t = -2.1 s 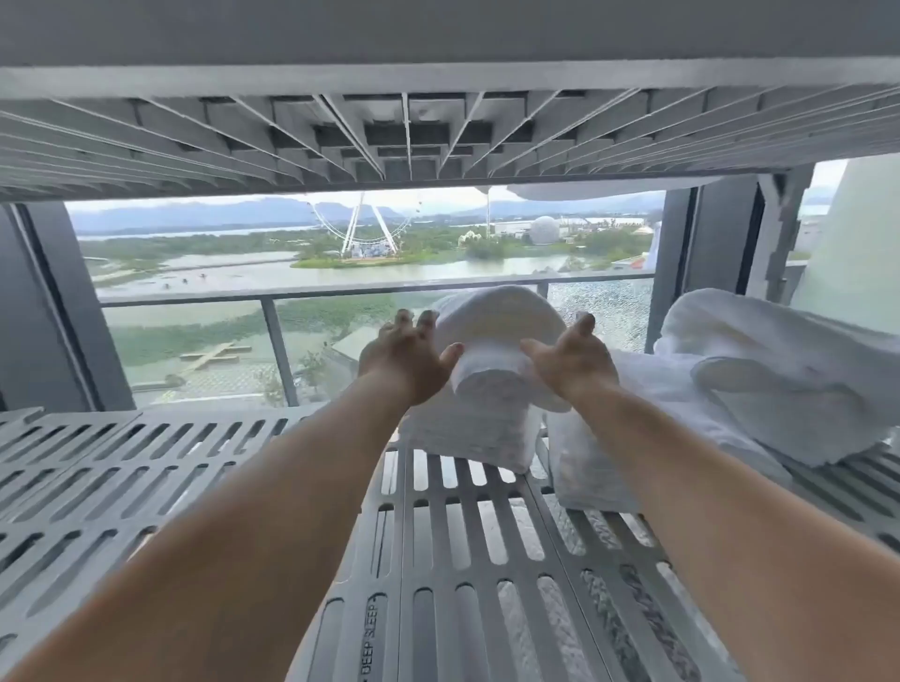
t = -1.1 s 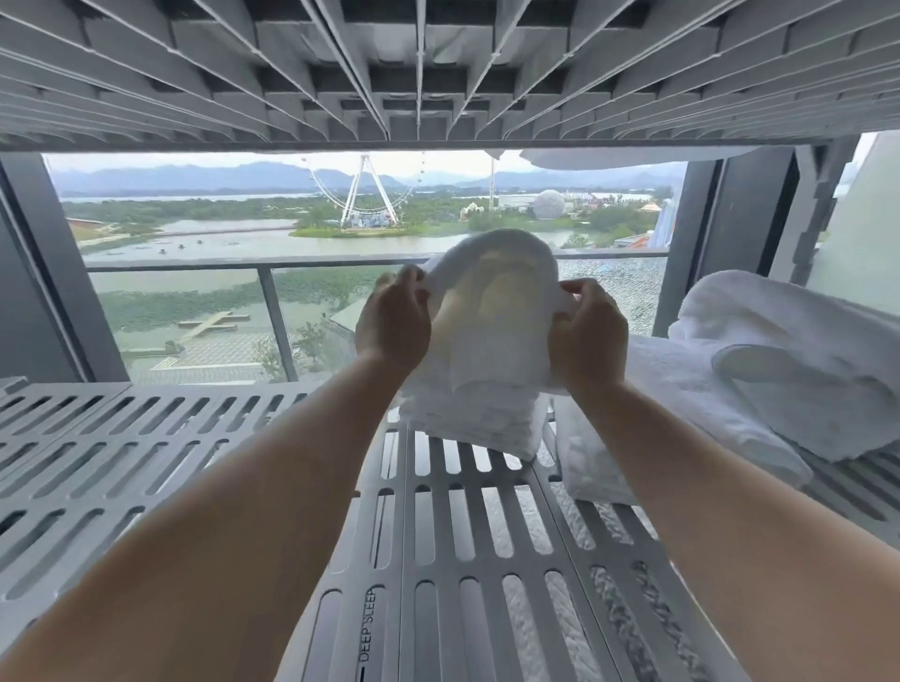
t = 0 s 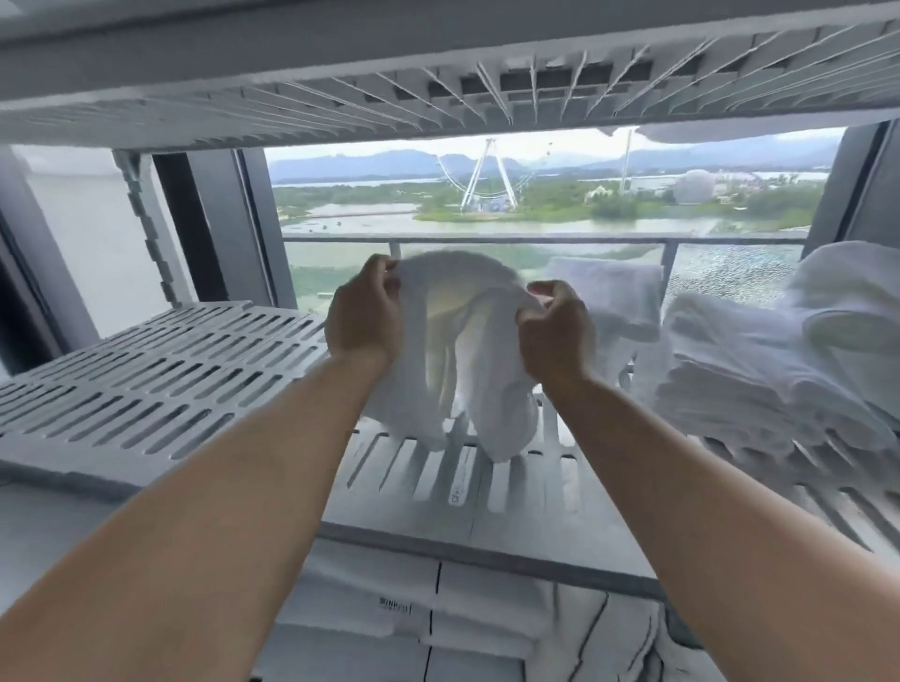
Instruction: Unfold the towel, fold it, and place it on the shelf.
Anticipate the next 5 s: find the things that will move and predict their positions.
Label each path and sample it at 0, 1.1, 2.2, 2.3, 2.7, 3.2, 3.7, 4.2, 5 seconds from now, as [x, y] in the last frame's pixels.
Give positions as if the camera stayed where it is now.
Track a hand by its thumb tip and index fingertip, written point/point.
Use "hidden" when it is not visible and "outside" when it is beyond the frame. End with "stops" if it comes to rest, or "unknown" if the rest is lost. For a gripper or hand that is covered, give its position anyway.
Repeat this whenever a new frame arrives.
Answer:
white towel: [453, 345] [458, 386] [350, 373] stops
white towel: [734, 352] [734, 352] [734, 352] [734, 352] [734, 352] [747, 341] [760, 328] [749, 338] [764, 347]
left hand: [389, 274]/[393, 264] [400, 360]/[398, 309] [513, 362]/[511, 349] [555, 355]/[553, 339] [727, 362]/[714, 328] [734, 383]/[705, 368] [728, 360]/[706, 369] [710, 340]/[697, 312] [715, 280]/[732, 275]
right hand: [527, 312]/[527, 285] [473, 399]/[474, 368] [588, 394]/[582, 380] [633, 380]/[629, 363] [756, 357]/[794, 335] [772, 359]/[785, 350] [827, 314]/[841, 324] [805, 331]/[788, 347] [810, 359]/[837, 356]

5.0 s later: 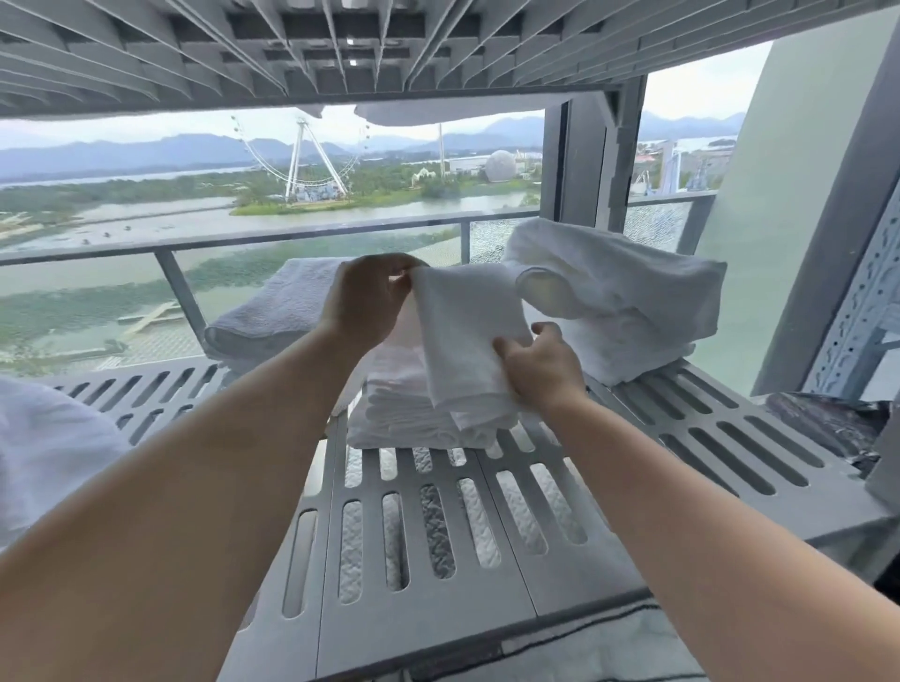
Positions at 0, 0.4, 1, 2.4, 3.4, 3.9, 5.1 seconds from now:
white towel: [461, 337] [434, 296] [227, 228] [250, 534] stops
white towel: [619, 288] [619, 288] [619, 288] [619, 288] [587, 278] [578, 259] [442, 334]
left hand: [406, 275]/[422, 268] [377, 221]/[392, 207] [205, 126]/[223, 137] [452, 366]/[459, 366] [553, 268]/[540, 300] [543, 278]/[533, 272] [366, 277]/[371, 280]
right hand: [503, 340]/[530, 330] [509, 266]/[516, 269] [403, 210]/[410, 212] [494, 403]/[491, 381] [615, 290]/[627, 277] [637, 243]/[642, 249] [511, 288]/[509, 295]

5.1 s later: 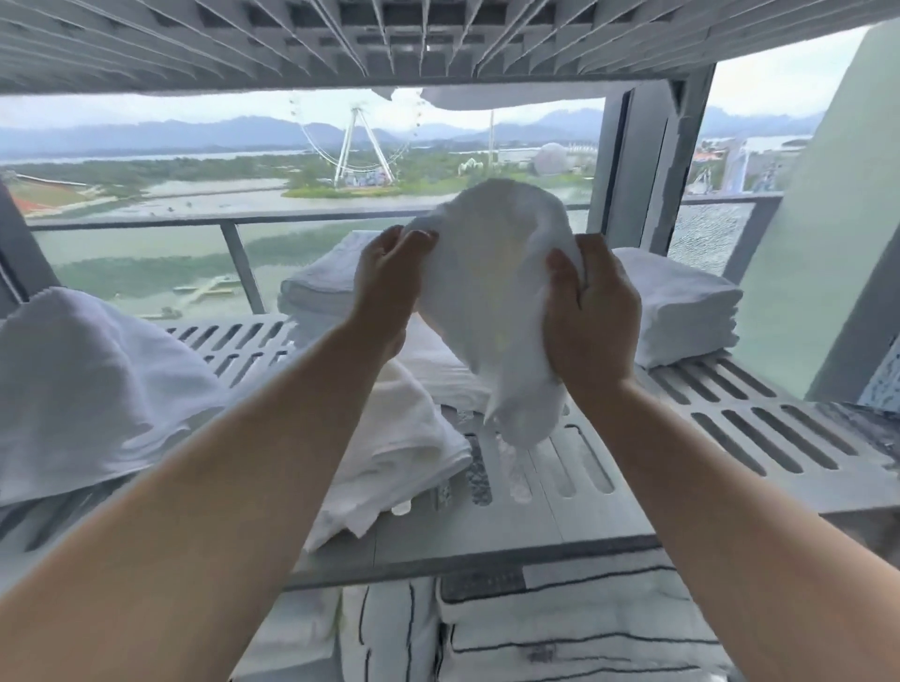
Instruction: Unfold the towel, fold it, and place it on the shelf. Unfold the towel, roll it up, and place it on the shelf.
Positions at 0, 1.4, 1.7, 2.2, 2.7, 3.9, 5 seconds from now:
white towel: [91, 394] [91, 394] [91, 394] [91, 394] [91, 394] outside outside
white towel: [495, 298] [502, 343] [578, 353] [784, 433] [208, 322] stops
left hand: [433, 241]/[437, 245] [464, 347]/[457, 352] [518, 359]/[528, 346] [499, 357]/[507, 360] [209, 416]/[214, 387] outside/[26, 358] outside
right hand: [563, 258]/[560, 265] [536, 346]/[526, 359] [581, 354]/[595, 343] [627, 358]/[600, 357] [241, 395]/[247, 396] [134, 390]/[137, 373] [100, 372]/[144, 381]

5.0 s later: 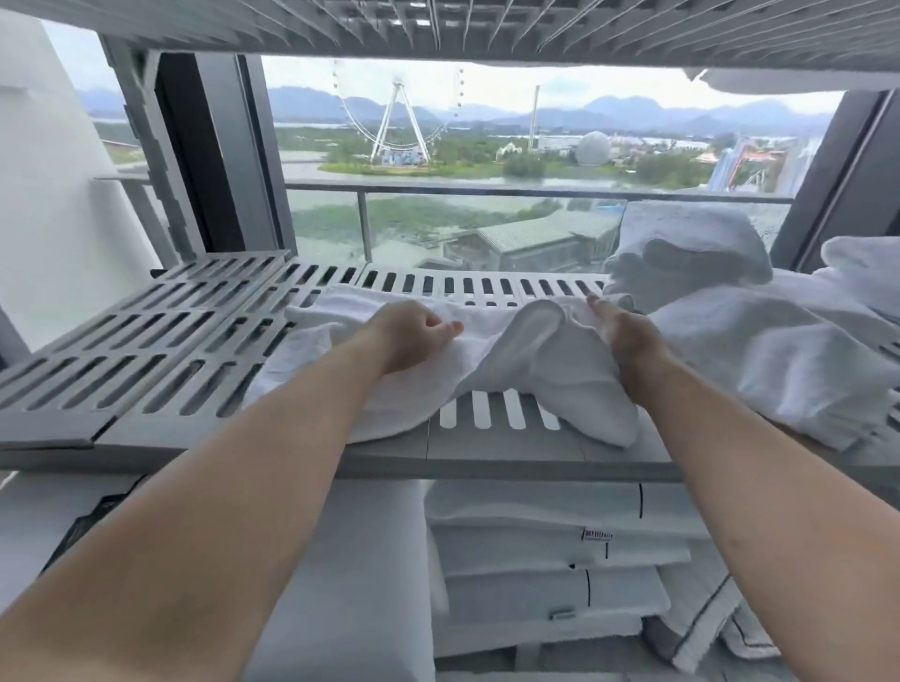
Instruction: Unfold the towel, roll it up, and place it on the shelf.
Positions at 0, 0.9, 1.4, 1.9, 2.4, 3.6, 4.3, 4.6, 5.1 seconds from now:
white towel: [471, 359] [506, 398] [479, 398] [486, 397] [480, 391] [449, 385] [454, 380] [455, 380] [465, 382]
left hand: [458, 322]/[421, 347] [533, 350]/[525, 357] [454, 315]/[455, 285] [422, 308]/[423, 306] [417, 330]/[455, 308] [336, 326]/[341, 330] [331, 303]/[336, 301] [328, 328]/[339, 332] [385, 326]/[370, 334]
right hand: [583, 298]/[579, 312] [585, 261]/[599, 276] [549, 341]/[539, 321] [588, 307]/[572, 308] [598, 332]/[588, 343] [534, 349]/[506, 328] [551, 339]/[524, 326] [569, 337]/[543, 325] [586, 341]/[562, 326]

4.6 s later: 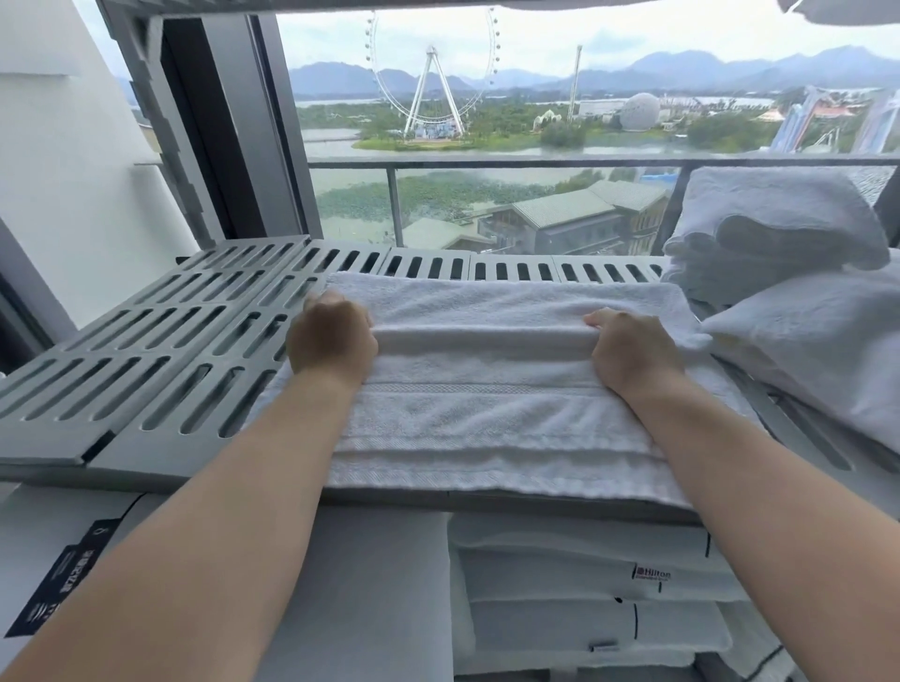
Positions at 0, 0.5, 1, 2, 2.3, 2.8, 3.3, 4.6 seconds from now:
white towel: [485, 382] [496, 386] [494, 376] [500, 392] [510, 410] [521, 420] [529, 400] [510, 386]
left hand: [342, 326]/[355, 329] [406, 323]/[390, 331] [420, 346]/[427, 324] [486, 501]/[474, 397] [453, 535]/[461, 416] [337, 488]/[371, 494] [302, 426]/[324, 440] [381, 439]/[388, 420]
right hand: [621, 336]/[589, 320] [642, 342]/[612, 323] [600, 311]/[603, 330] [533, 448]/[536, 400] [572, 539]/[561, 422] [738, 513]/[680, 477] [783, 424]/[751, 402] [638, 444]/[648, 445]

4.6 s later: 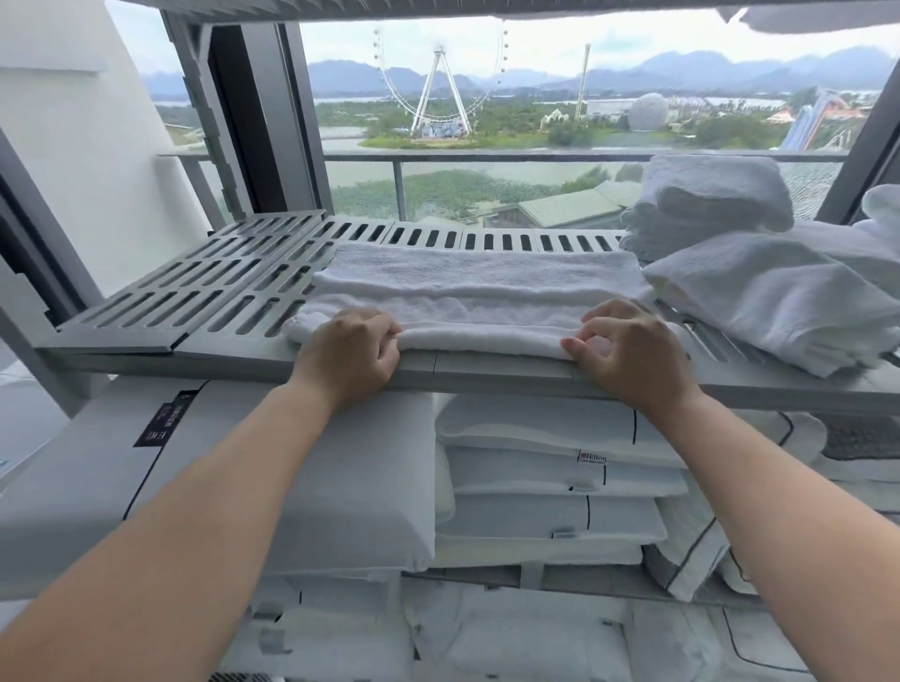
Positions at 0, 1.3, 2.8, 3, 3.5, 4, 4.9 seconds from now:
white towel: [481, 302] [487, 250] [487, 266] [490, 270] [496, 270] [484, 266] [494, 273]
left hand: [386, 340]/[391, 331] [395, 209]/[398, 217] [447, 222]/[459, 214] [468, 239]/[477, 237] [488, 250]/[486, 247] [428, 232]/[438, 231] [507, 266]/[499, 245]
right hand: [573, 343]/[582, 348] [589, 211]/[583, 215] [536, 239]/[564, 257] [549, 237]/[553, 242] [567, 243]/[574, 236] [592, 257]/[596, 262] [585, 268]/[630, 267]

